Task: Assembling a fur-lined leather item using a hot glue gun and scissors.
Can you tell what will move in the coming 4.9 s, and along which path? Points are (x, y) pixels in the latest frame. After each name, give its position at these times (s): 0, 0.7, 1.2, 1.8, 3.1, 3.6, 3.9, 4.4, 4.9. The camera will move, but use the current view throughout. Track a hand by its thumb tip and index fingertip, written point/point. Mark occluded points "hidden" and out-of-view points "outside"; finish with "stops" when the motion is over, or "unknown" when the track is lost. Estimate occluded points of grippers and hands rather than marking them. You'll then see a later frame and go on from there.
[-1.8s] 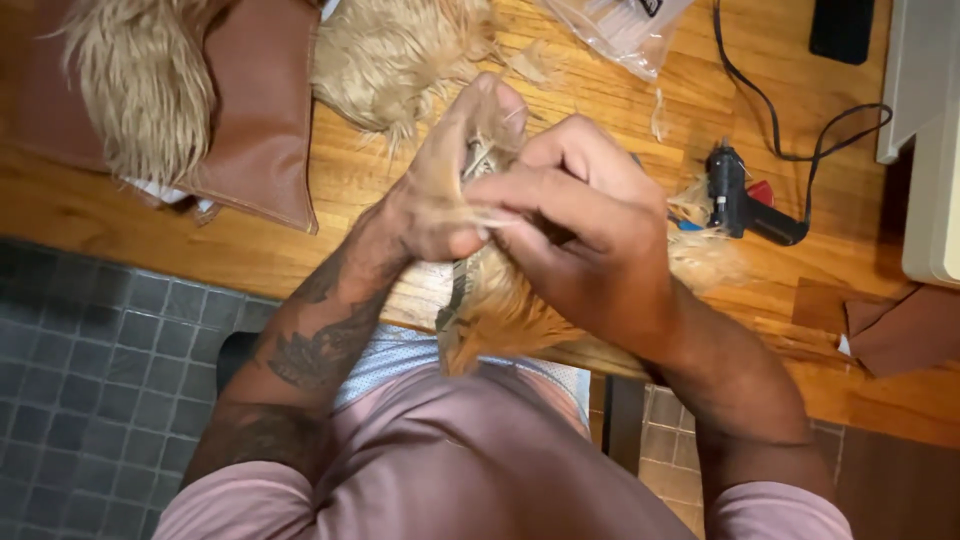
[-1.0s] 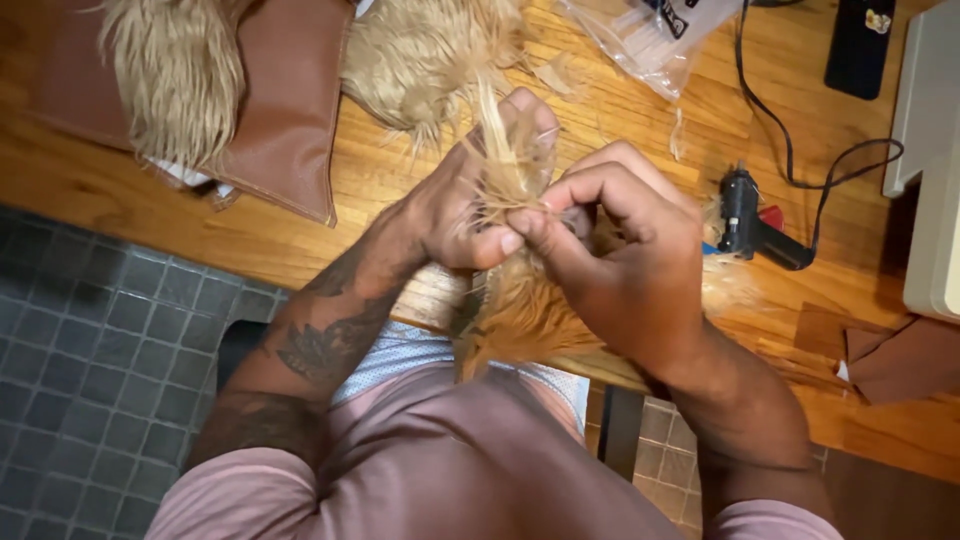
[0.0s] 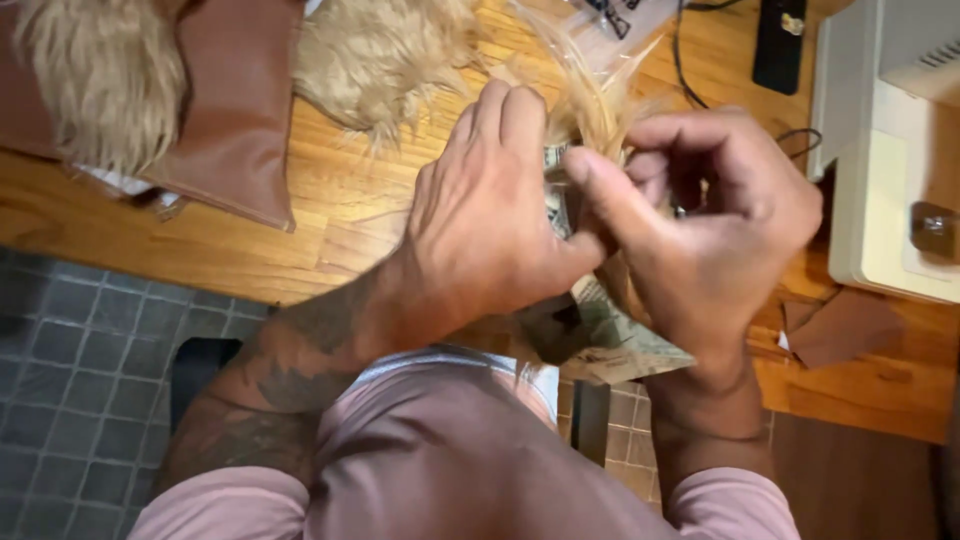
fur-covered newspaper mask: (578, 285) (596, 298) (611, 310) (612, 300) (591, 279) (473, 180) (450, 115) (458, 84) (532, 95)
small blond fur scrap: (600, 127) (653, 159) (680, 159) (687, 156) (707, 125) (684, 113) (618, 98) (609, 140) (587, 179)
left hand: (600, 206)/(544, 137) (629, 220)/(565, 147) (662, 216)/(592, 151) (684, 215)/(596, 144) (654, 214)/(612, 135) (616, 171)/(594, 117) (593, 131)/(512, 98) (612, 171)/(626, 113) (608, 140)/(602, 139)
right hand: (575, 142)/(634, 130) (679, 123)/(691, 102) (661, 172)/(681, 182) (681, 166)/(687, 173) (650, 164)/(718, 155) (666, 125)/(687, 126) (631, 101)/(635, 85) (604, 157)/(612, 138) (694, 188)/(682, 186)

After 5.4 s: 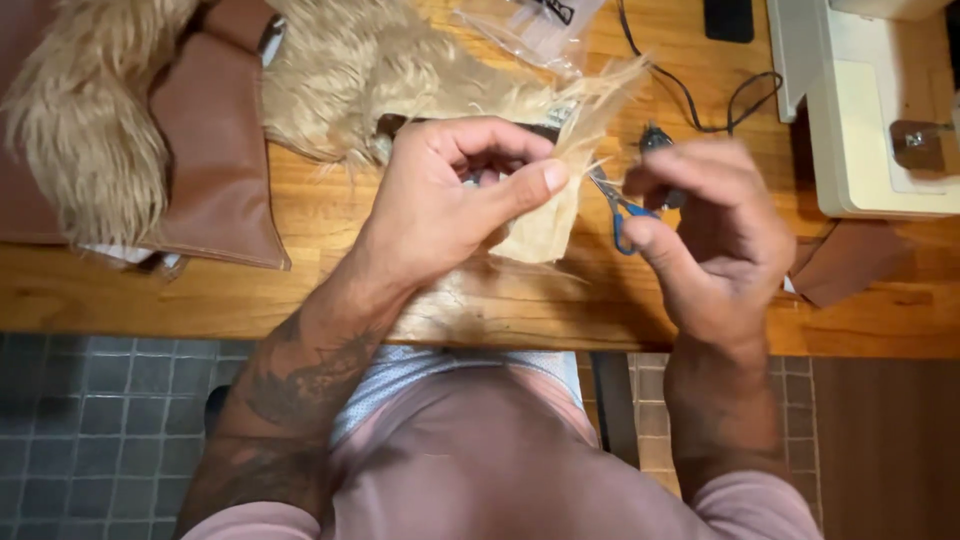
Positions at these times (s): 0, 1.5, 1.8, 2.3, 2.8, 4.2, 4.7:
small blond fur scrap: (547, 207) (539, 198) (555, 222) (558, 210) (557, 223) (561, 239) (577, 251)
left hand: (563, 173)/(559, 164) (543, 175)/(534, 157) (564, 204)/(556, 184) (568, 205)/(553, 157) (565, 191)/(565, 174) (566, 197)/(570, 141) (568, 208)/(569, 198)
right hand: (623, 224)/(653, 160) (626, 217)/(630, 208) (570, 201)/(586, 152) (575, 186)/(586, 170) (574, 194)/(572, 188) (588, 197)/(578, 172) (601, 194)/(606, 176)

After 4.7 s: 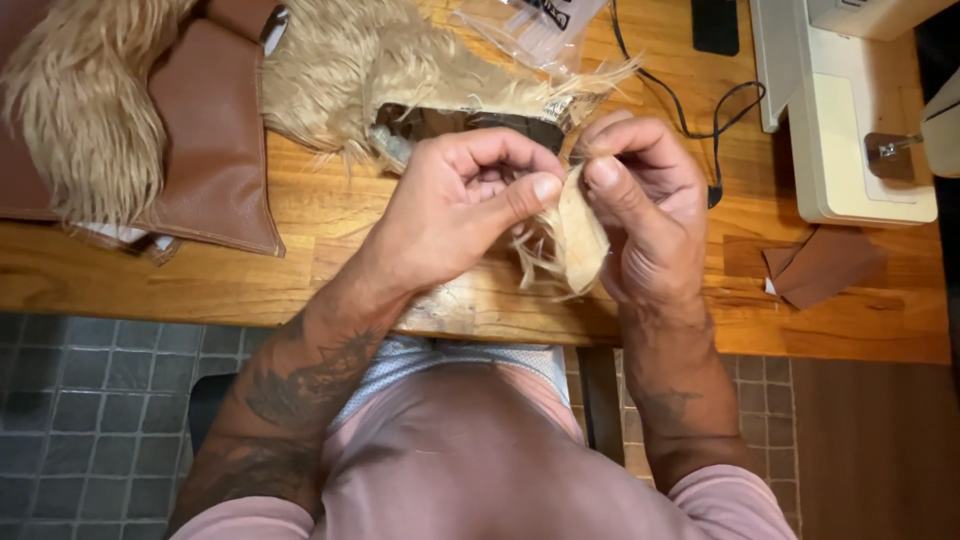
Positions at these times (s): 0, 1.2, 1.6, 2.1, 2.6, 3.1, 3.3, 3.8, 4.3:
small blond fur scrap: (570, 228) (550, 212) (555, 196) (540, 178) (522, 196) (545, 205) (554, 216) (543, 235) (555, 204)
blue-handled scissors: hidden hidden hidden (604, 197) (613, 213) (576, 301) (536, 378) (532, 375) (528, 373)
left hand: (562, 186)/(563, 178) (565, 186)/(569, 167) (560, 185)/(558, 170) (539, 183)/(530, 172) (526, 176)/(528, 150) (554, 182)/(556, 168) (557, 188)/(554, 172) (550, 209)/(549, 195) (522, 215)/(544, 202)
right hand: (594, 172)/(599, 155) (607, 152)/(608, 140) (579, 180)/(585, 157) (617, 222)/(631, 200) (636, 261)/(629, 212) (634, 244)/(635, 216) (621, 260)/(599, 257) (497, 367)/(490, 354) (579, 417)/(539, 407)

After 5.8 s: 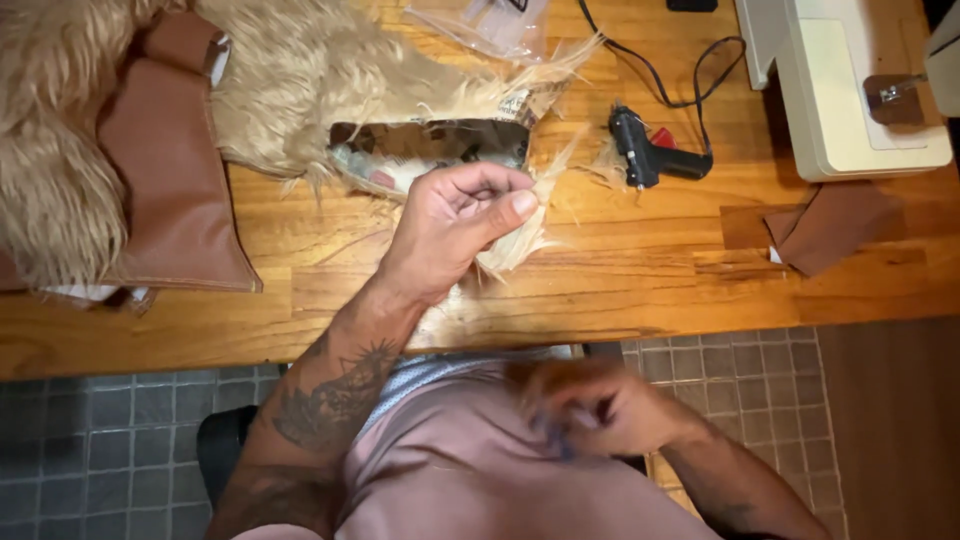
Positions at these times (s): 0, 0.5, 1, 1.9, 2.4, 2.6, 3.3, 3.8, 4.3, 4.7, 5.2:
fur-covered newspaper mask: (414, 108) (414, 108) (414, 108) (414, 108) (414, 108) (414, 108) (414, 108) (419, 95) (425, 109) (428, 167) (409, 182)
small blond fur scrap: (521, 233) (540, 264) (530, 261) (511, 238) (467, 251) (523, 200) (567, 194) (545, 125) (530, 118) (499, 188) (446, 198)
blue-handled scissors: (558, 432) (580, 271) (570, 265) (618, 229) (611, 238) stops
left hand: (533, 202)/(532, 191) (564, 230)/(563, 220) (548, 227)/(550, 217) (533, 218)/(503, 132) (437, 191)/(397, 124) (405, 170)/(402, 142) (556, 209)/(543, 189) (499, 112)/(509, 122) (441, 94)/(456, 109) (326, 103)/(434, 95) (358, 158)/(348, 117)
right hand: (553, 437)/(536, 427) (558, 335)/(565, 276) (554, 326)/(560, 281) (638, 282)/(626, 242) (480, 265)/(499, 268) (536, 206)/(552, 187) (566, 214)/(579, 109) (576, 121)/(578, 107) (557, 116)/(568, 97) (525, 154)/(513, 152) (465, 152)/(451, 151)

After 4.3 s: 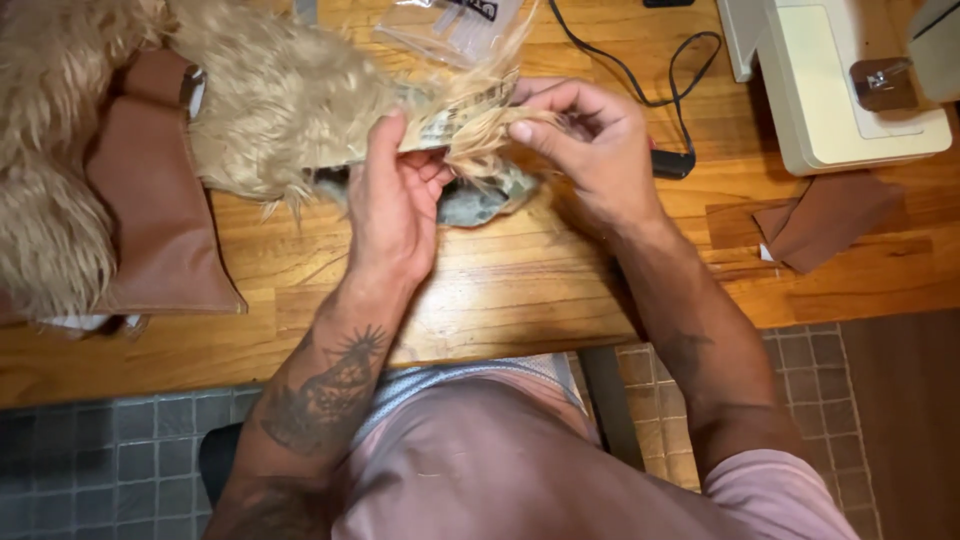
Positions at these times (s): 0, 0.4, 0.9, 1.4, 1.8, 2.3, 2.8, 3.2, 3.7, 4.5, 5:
fur-covered newspaper mask: (398, 127) (400, 186) (376, 204) (377, 203) (375, 202) (375, 204) (376, 208) (377, 205) (363, 189) (401, 232) (402, 223)
small blond fur scrap: (487, 135) (442, 213) (388, 226) (394, 225) (391, 223) (393, 223) (391, 223) (405, 197) (402, 219) (388, 165) (360, 140)
left hand: (399, 116)/(418, 129) (280, 135)/(391, 118) (310, 188)/(300, 148) (383, 217)/(347, 199) (388, 221)/(336, 211) (394, 224)/(330, 216) (397, 224)/(328, 229) (388, 220)/(318, 235) (369, 239)/(331, 263) (361, 207)/(334, 163) (354, 186)/(288, 149)
right hand: (514, 131)/(524, 111) (462, 179)/(453, 177) (400, 181)/(390, 180) (391, 178)/(404, 169) (397, 180)/(421, 170) (395, 187)/(424, 167) (393, 186)/(423, 172) (511, 7)/(557, 31) (397, 241)/(399, 202) (362, 178)/(380, 105) (368, 180)/(364, 135)

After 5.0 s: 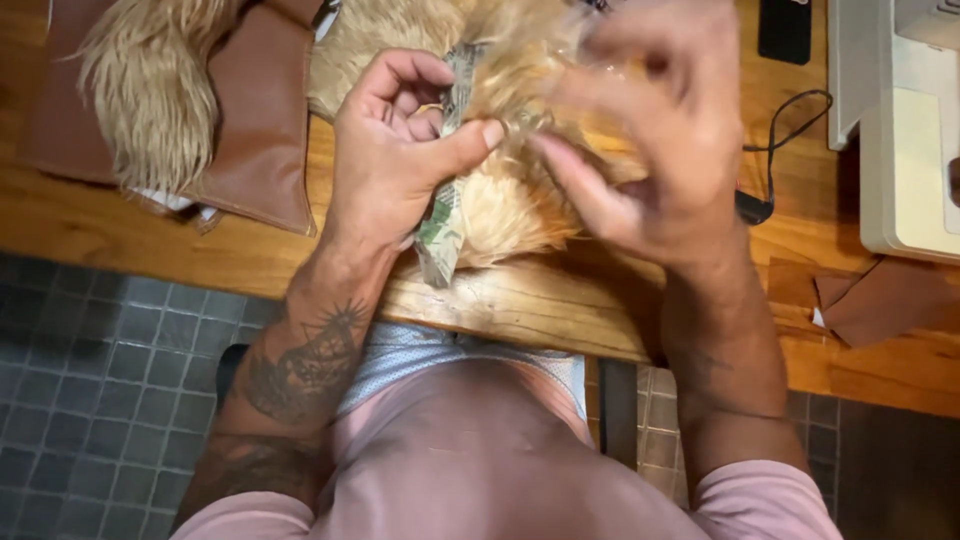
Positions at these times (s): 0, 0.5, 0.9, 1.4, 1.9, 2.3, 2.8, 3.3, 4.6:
fur-covered newspaper mask: (502, 187) (518, 212) (521, 221) (524, 226) (521, 201) (523, 206) (532, 214) (533, 225) (490, 181)
small blond fur scrap: (518, 90) (525, 100) (527, 117) (530, 121) (502, 91) (497, 92) (491, 103) (484, 128) (324, 149)
left hand: (497, 132)/(448, 80) (512, 167)/(464, 123) (512, 186)/(495, 104) (515, 183)/(526, 125) (510, 141)/(508, 102) (500, 146)/(491, 128) (493, 153)/(485, 138) (499, 175)/(492, 142) (363, 178)/(371, 125)
right hand: (537, 122)/(563, 76) (507, 130)/(513, 34) (498, 144)/(498, 100) (504, 151)/(498, 101) (515, 194)/(523, 146) (522, 129)/(533, 121) (509, 116)/(527, 114) (516, 181)/(519, 163) (670, 268)/(682, 255)

